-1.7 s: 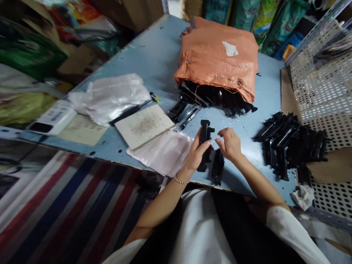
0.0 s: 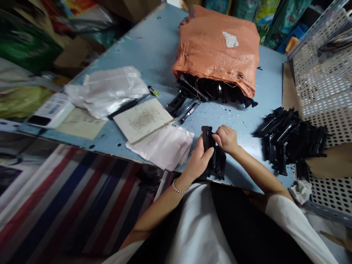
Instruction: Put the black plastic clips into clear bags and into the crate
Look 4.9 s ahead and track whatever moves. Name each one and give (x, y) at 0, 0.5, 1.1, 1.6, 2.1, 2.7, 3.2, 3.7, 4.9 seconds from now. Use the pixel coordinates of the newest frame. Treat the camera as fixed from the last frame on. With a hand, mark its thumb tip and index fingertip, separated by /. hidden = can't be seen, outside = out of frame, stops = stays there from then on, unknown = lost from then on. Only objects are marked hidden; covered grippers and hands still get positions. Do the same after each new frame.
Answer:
black plastic clip pair: (207, 147) (195, 146) (211, 157) stops
black plastic clip pair: hidden hidden (213, 133) (209, 153) (193, 146) (203, 157) stops
black plastic clip pair: hidden hidden hidden hidden hidden (221, 106) (208, 151) hidden (206, 140)
left hand: (211, 147)/(208, 132) (197, 142)/(197, 137) (211, 135)/(205, 126) (213, 150)/(214, 146) (190, 139)/(188, 129) (198, 142)/(198, 134) (200, 138)/(211, 136) unknown
right hand: (211, 135)/(216, 138) (211, 139)/(216, 140) (218, 146)/(220, 137) (215, 135)/(216, 138) (205, 149)/(208, 151) (225, 116)/(226, 120) (226, 144)/(226, 144) (200, 169)/(206, 165) (214, 154)/(210, 151)

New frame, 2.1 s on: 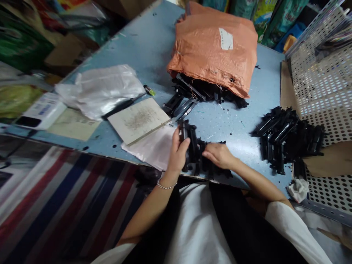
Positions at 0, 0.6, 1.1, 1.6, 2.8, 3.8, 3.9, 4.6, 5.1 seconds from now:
black plastic clip pair: (190, 147) (201, 157) stops
black plastic clip pair: hidden (219, 105) (206, 151) hidden (204, 140) (174, 158) (178, 151) (155, 159) (143, 183)
clear plastic bag: hidden hidden hidden hidden (168, 144) (161, 147) (166, 147) (153, 158) (145, 179)
left hand: (188, 139)/(185, 129) (196, 141)/(196, 134) (197, 138)/(209, 136) unknown
right hand: (203, 149)/(207, 151) (224, 115)/(224, 120) (224, 144)/(224, 143) (198, 170)/(204, 165) (212, 155)/(208, 151) (187, 159)/(177, 168) (188, 157)/(179, 165) (173, 200)/(171, 177) (209, 167)/(213, 162)

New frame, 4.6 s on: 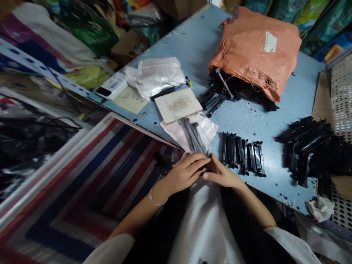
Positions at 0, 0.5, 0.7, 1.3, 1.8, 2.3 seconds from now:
black plastic clip pair: (227, 150) (227, 150) (228, 148) (214, 148) (212, 147) (218, 142)
black plastic clip pair: (194, 138) (166, 162) hidden hidden hidden hidden
clear plastic bag: (193, 136) (169, 159) hidden hidden hidden hidden
clear plastic bag: hidden hidden hidden (195, 138) (195, 137) (204, 128)
left hand: (198, 172)/(209, 159) (171, 166)/(172, 166) (178, 146)/(179, 143) (198, 134)/(192, 133) (186, 133)/(194, 131) (203, 153)/(210, 140)
right hand: (204, 176)/(201, 157) (230, 160)/(234, 157) (231, 158)/(232, 154) (225, 158)/(220, 156) (216, 154)/(213, 156) (223, 152)/(218, 153)

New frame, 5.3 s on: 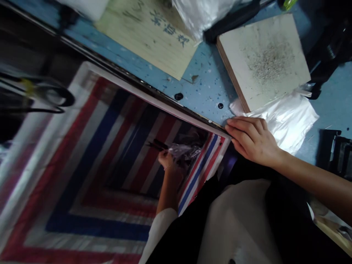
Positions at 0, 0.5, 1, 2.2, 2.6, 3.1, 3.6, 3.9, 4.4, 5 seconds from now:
black plastic clip pair: (332, 152) (332, 152) (332, 152) (332, 152) (332, 152) (332, 152) (332, 152) (325, 155) (344, 160) (323, 141)
black plastic clip pair: (165, 147) (211, 174) (253, 187) (259, 186) (258, 175) hidden hidden hidden hidden hidden
clear plastic bag: (181, 153) (214, 195) (234, 200) (248, 174) (258, 168) hidden hidden hidden hidden hidden
clear plastic bag: hidden hidden hidden hidden hidden hidden hidden hidden (289, 136) (347, 134)
left hand: (172, 147)/(170, 147) (210, 184)/(211, 182) (230, 196)/(233, 189) (245, 188)/(248, 191) (264, 198)/(262, 196) unknown
right hand: (235, 139)/(222, 128) (233, 185)/(223, 168) (271, 189)/(268, 176) (270, 190)/(264, 182) (255, 180)/(251, 167) (251, 201)/(243, 192) (341, 175)/(328, 169) (323, 165)/(324, 163) (346, 175)/(323, 172) (325, 157)/(304, 156)

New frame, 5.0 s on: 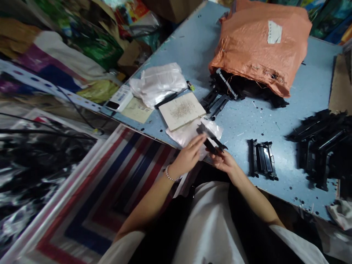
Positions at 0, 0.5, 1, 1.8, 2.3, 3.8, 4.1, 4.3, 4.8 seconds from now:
black plastic clip pair: (267, 160) (267, 160) (267, 160) (267, 160) (267, 160) (265, 153) (260, 154) stops
black plastic clip pair: (255, 158) (255, 158) (257, 158) (222, 153) (221, 154) (174, 177) hidden hidden hidden
black plastic clip pair: (211, 141) (170, 177) hidden hidden hidden hidden hidden hidden hidden
clear plastic bag: (203, 133) (166, 170) hidden hidden hidden hidden hidden hidden hidden
clear plastic bag: hidden hidden hidden (204, 142) (205, 140) (170, 171) hidden hidden hidden
left hand: (198, 150)/(208, 136) (178, 180)/(178, 174) unknown
right hand: (213, 150)/(211, 153) (244, 162)/(242, 157) (261, 170)/(261, 157) (229, 165)/(224, 161) (230, 165)/(222, 161) (254, 155)/(259, 146) (258, 164)/(247, 154) (261, 166)/(256, 161) (261, 166)/(265, 166)

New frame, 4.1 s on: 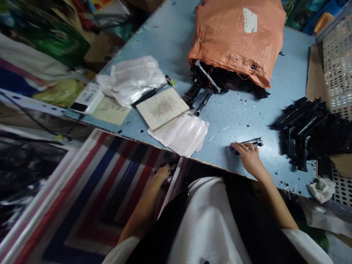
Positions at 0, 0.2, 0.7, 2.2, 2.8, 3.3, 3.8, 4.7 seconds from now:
black plastic clip pair: (247, 145) (246, 146) (247, 147) (196, 137) (210, 139) (168, 178) hidden hidden
black plastic clip pair: hidden hidden (200, 101) (200, 101) (200, 101) (200, 101) (199, 97) (230, 114)
clear plastic bag: hidden hidden (188, 136) (187, 131) (208, 131) (169, 163) hidden hidden
left hand: (178, 172)/(172, 175) (183, 163)/(180, 168) (189, 134)/(184, 134) (185, 149)/(194, 129) (204, 159)/(211, 147) (173, 181)/(178, 172) unknown
right hand: (245, 154)/(234, 146) (248, 156)/(243, 152) (248, 156)/(252, 156) (204, 146)/(199, 146) (214, 148)/(212, 151) (206, 161)/(201, 155) (193, 101)/(194, 97) (231, 128)/(225, 123)

